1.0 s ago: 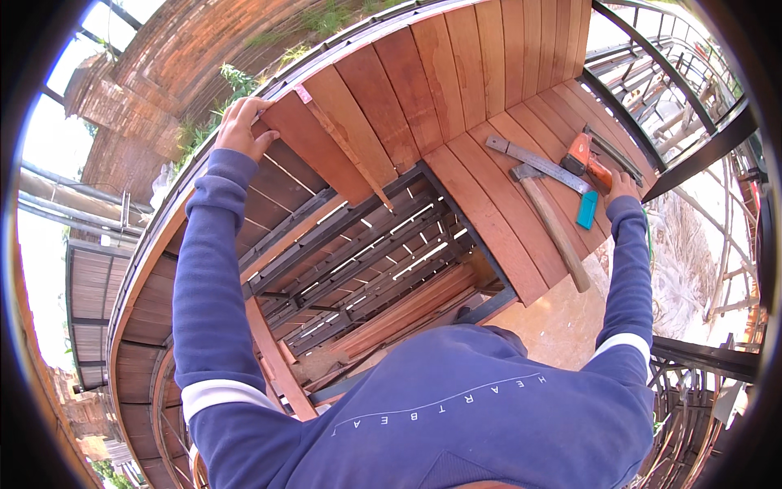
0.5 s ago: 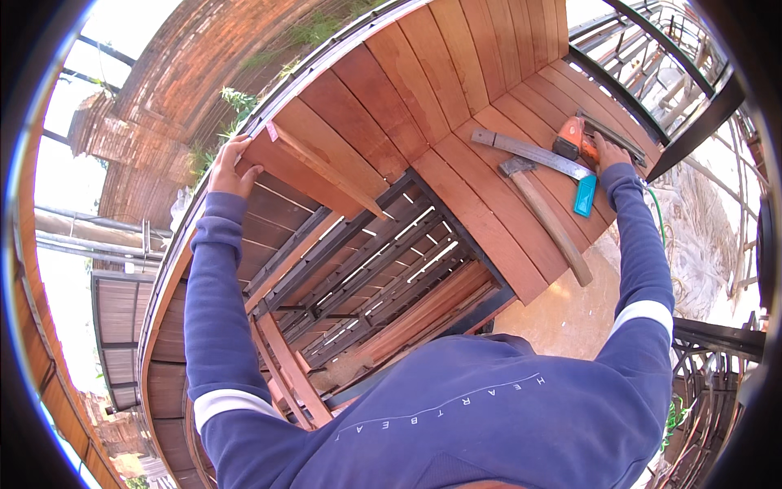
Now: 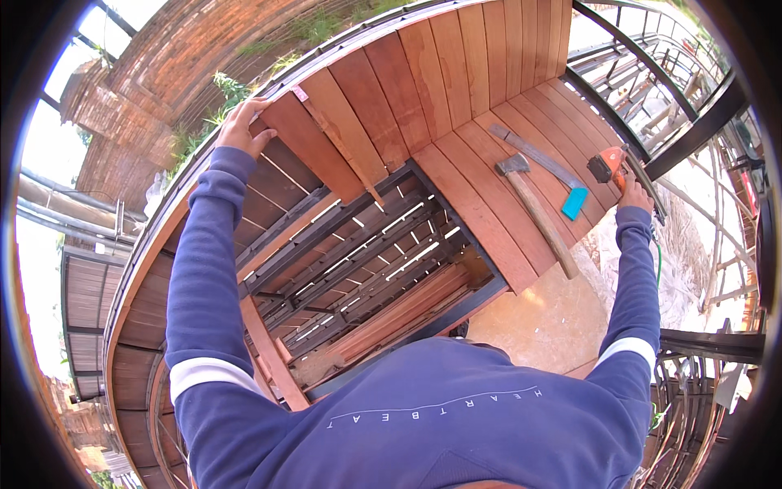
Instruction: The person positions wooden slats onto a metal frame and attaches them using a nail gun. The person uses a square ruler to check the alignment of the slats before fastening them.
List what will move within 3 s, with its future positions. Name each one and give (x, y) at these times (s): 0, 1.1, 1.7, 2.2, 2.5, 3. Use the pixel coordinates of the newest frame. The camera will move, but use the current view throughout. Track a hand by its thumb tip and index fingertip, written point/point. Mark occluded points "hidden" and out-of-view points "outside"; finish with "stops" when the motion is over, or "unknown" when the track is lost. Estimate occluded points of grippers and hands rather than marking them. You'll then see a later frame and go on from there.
orange pneumatic nail gun: (617, 172) (382, 227) (386, 230) (384, 230) (385, 229) (373, 201)
left hand: (276, 125)/(271, 99) (295, 116)/(290, 90) stops
right hand: (631, 197)/(635, 171) (363, 246)/(364, 230) (368, 240)/(372, 226) (366, 241)/(369, 226) (365, 244)/(369, 228) (358, 222)/(358, 220)

